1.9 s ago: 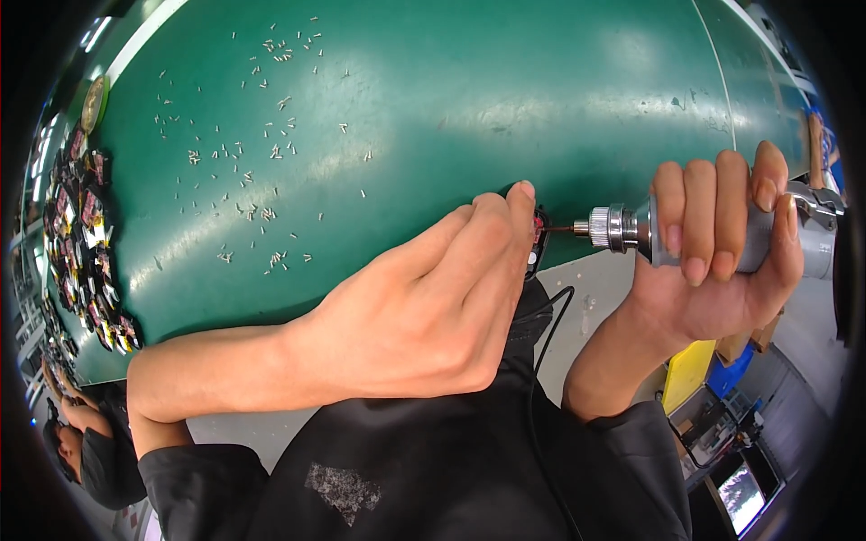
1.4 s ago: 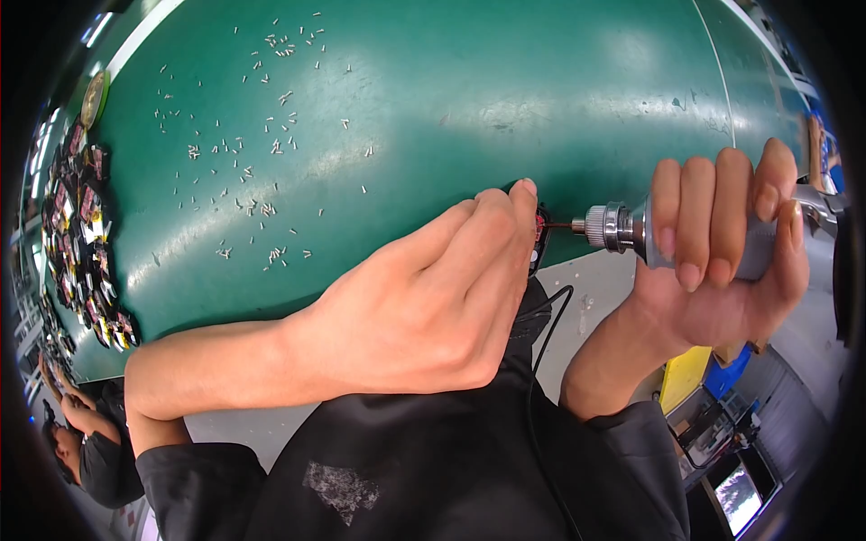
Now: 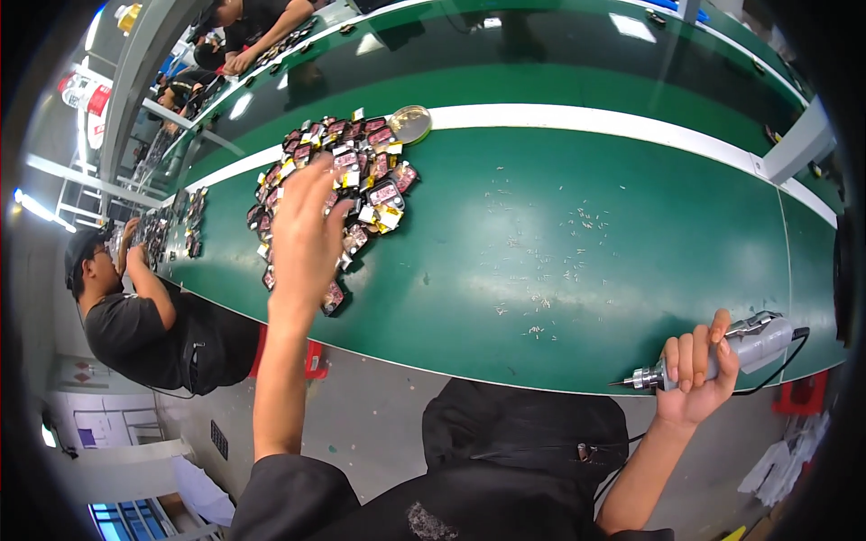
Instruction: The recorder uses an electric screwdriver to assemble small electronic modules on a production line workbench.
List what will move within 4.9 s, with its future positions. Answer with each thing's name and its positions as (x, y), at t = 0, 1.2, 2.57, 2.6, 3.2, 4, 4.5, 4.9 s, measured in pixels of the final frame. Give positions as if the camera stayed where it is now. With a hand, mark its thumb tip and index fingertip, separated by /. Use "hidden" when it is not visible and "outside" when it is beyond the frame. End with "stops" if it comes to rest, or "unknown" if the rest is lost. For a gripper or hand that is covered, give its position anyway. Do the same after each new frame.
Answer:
grey electric screwdriver: (717, 357) (718, 362) (689, 413) (689, 415) (729, 381) (745, 363) (741, 373) (724, 407)
small black and pink electronic module: hidden hidden hidden hidden hidden (729, 119) (727, 207) (676, 330)
tiny silver screw: hidden hidden (580, 399) (581, 400) (620, 374) hidden hidden (635, 417)
left hand: (344, 199)/(340, 166) (472, 207)/(468, 202) (576, 383)/(576, 403) (574, 384)/(573, 404) (589, 325)/(595, 316) (727, 131)/(718, 107) (706, 211)/(732, 213) (653, 335)/(680, 319)
right hand: (725, 341)/(718, 338) (723, 343)/(716, 342) (751, 410)/(751, 391) (749, 410)/(749, 391) (763, 364)/(761, 357) (745, 362)/(733, 356) (737, 370)/(728, 369) (724, 400)/(715, 401)

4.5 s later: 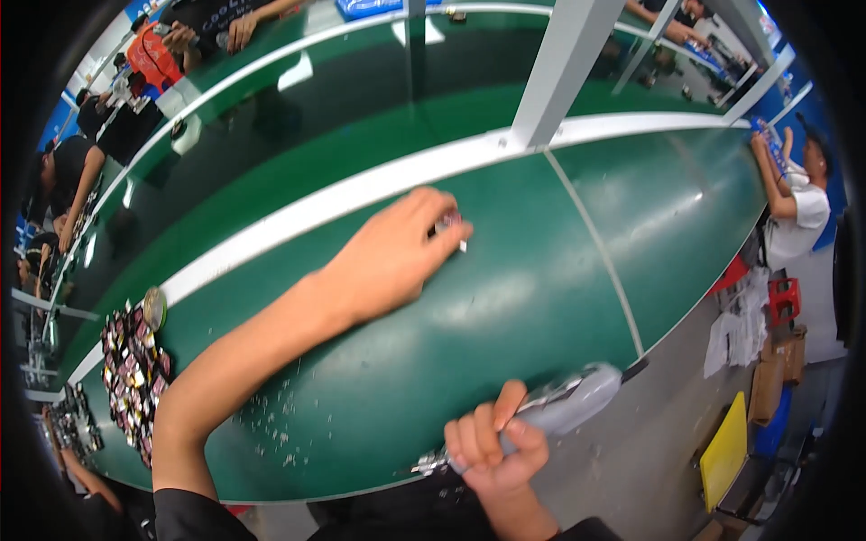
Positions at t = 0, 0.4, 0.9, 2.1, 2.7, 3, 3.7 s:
grey electric screwdriver: (528, 419) (514, 465) (491, 480) (513, 446) (506, 446) (507, 442) (488, 462)
small black and pink electronic module: (451, 226) (419, 407) (439, 439) (441, 448) stops
tiny silver screw: hidden (393, 511) hidden (429, 450) (425, 450) (427, 449) hidden
left hand: (423, 247)/(460, 229) (398, 419)/(413, 398) (409, 453)/(429, 435) (403, 459)/(419, 441) (400, 461)/(419, 441) (402, 461)/(419, 442) (411, 460)/(422, 443)
right hand: (517, 420)/(503, 423) (509, 459)/(498, 462) (466, 471)/(457, 472) (568, 433)/(536, 431) (554, 434)/(526, 433) (558, 423)/(529, 422) (512, 450)/(504, 450)

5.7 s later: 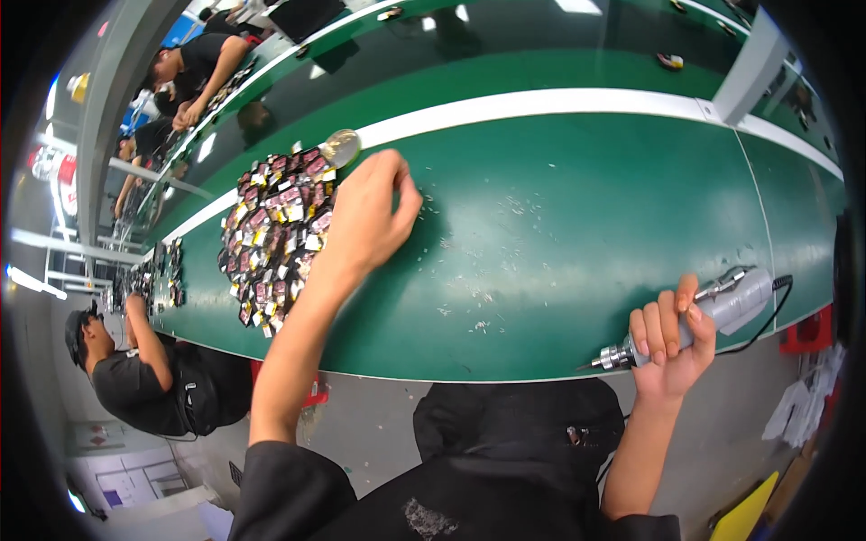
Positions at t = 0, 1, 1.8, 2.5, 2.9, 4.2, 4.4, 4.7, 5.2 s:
grey electric screwdriver: (690, 322) (664, 381) (713, 337) (717, 322) (719, 326) (735, 365) (727, 337) (714, 325) (716, 330)
small black and pink electronic module: hidden hidden hidden (626, 60) (642, 118) (622, 348) (624, 349) (628, 347) (633, 346)
tiny silver screw: hidden (546, 374) (597, 333) (612, 328) (615, 335) (642, 335) (646, 334) (637, 328) hidden
left hand: (410, 186)/(405, 187) (537, 365)/(547, 377) (564, 305)/(574, 280) (624, 69)/(611, 48) (634, 132)/(647, 108) (581, 359)/(615, 332) (583, 358)/(612, 332) (585, 357)/(613, 334) (592, 357)/(615, 335)
right hand: (696, 306)/(687, 307) (732, 366)/(725, 353) (740, 316)/(734, 309) (721, 309)/(713, 307) (723, 313)/(715, 309) (762, 353)/(752, 345) (772, 320)/(759, 309) (759, 303)/(744, 297) (738, 310)/(723, 317)

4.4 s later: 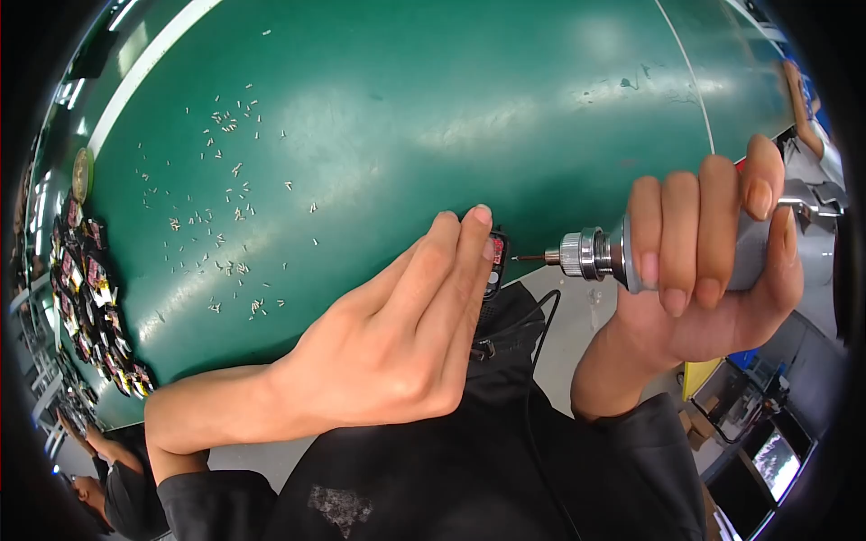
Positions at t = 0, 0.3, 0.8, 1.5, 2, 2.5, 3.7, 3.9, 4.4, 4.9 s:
grey electric screwdriver: (697, 250) (664, 221) (691, 273) (646, 194) (600, 210) (607, 223) (585, 421) (597, 392) (665, 245) (645, 189)
small black and pink electronic module: (494, 260) (498, 256) (507, 254) (70, 285) hidden hidden hidden hidden hidden hidden
tiny silver screw: (516, 258) (497, 242) hidden hidden hidden hidden hidden hidden hidden hidden
tiny silver screw: hidden hidden hidden hidden hidden hidden (366, 391) (396, 355) (423, 286) (443, 251)
left hand: (433, 289)/(462, 243) (435, 288)/(464, 245) (445, 285)/(469, 247) (83, 299)/(64, 287) (135, 190)/(124, 173) (128, 189)/(123, 194) (355, 391)/(373, 389) (381, 351)/(376, 359) (303, 260)/(286, 245) outside
right hand: (788, 230)/(766, 205) (761, 189)/(731, 173) (751, 232)/(705, 236) (690, 156)/(677, 158) (628, 167)/(613, 165) (634, 179)/(620, 178) (731, 438)/(726, 408) (738, 406)/(727, 368) (686, 199)/(676, 200) (646, 166)/(632, 165)

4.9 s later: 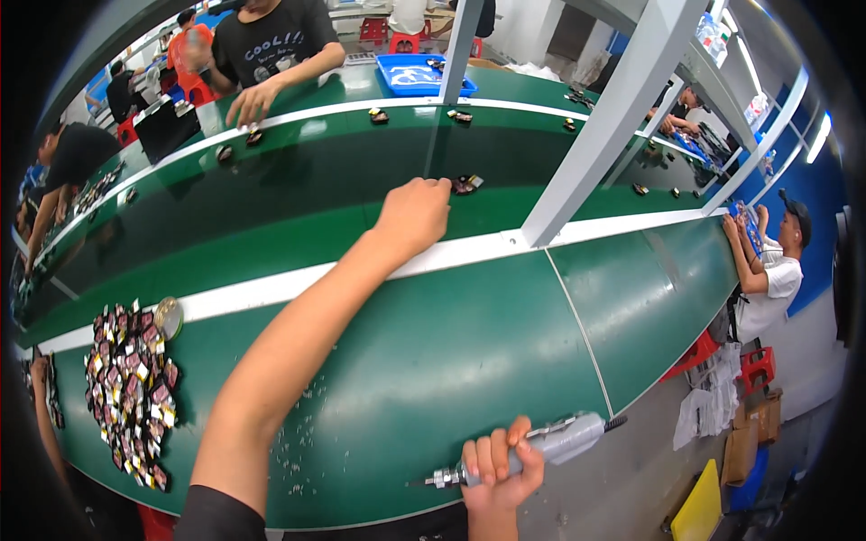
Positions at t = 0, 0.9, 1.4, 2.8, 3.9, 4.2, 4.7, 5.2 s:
grey electric screwdriver: (525, 453) (530, 467) (484, 513) (521, 486) (502, 492) (526, 502) (509, 458) (504, 464)
small black and pink electronic module: (464, 184) (459, 409) (438, 483) (438, 490) (441, 489) (422, 510) (97, 367) hidden
tiny silver screw: (411, 483) (396, 525) outside (442, 486) hidden hidden hidden hidden
left hand: (442, 209)/(441, 193) (419, 418)/(457, 391) (410, 491)/(441, 468) (411, 493)/(422, 480) (408, 499)/(425, 480) (419, 516)/(418, 500) (119, 380)/(106, 353) (236, 357)/(240, 344)
right hand: (527, 441)/(518, 442) (531, 461)/(519, 463) (476, 505)/(465, 507) (569, 473)/(545, 469) (520, 475)/(514, 479) (529, 529)/(536, 506) (512, 443)/(505, 442) (509, 449)/(500, 451)

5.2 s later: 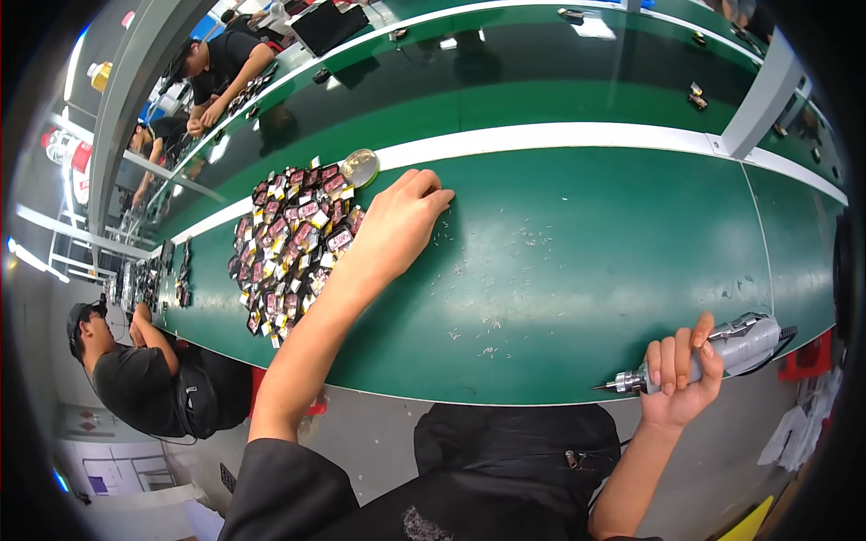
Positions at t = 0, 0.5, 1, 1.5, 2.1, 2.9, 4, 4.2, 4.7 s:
grey electric screwdriver: (701, 360) (701, 366) (678, 419) (665, 422) (672, 415) (717, 373) (719, 362) (715, 371) (685, 410)
small black and pink electronic module: hidden hidden hidden hidden hidden (678, 101) (651, 80) (665, 116) (666, 336)
tiny silver screw: hidden hidden (559, 415) (553, 408) (571, 404) (618, 371) (616, 375) (612, 385) (577, 431)
left hand: (438, 208)/(445, 195) (458, 260)/(456, 263) (547, 404)/(553, 407) (546, 403)/(550, 407) (567, 400)/(559, 403) (591, 301)/(578, 307) (634, 100)/(621, 83) (631, 130)/(628, 115) (613, 341)/(641, 327)
right hand: (709, 342)/(701, 343) (710, 349)/(703, 348) (733, 407)/(728, 395) (725, 408)/(718, 398) (724, 405)/(719, 391) (732, 359)/(723, 358) (719, 351)/(711, 350) (715, 360)/(708, 357) (679, 399)/(672, 398)

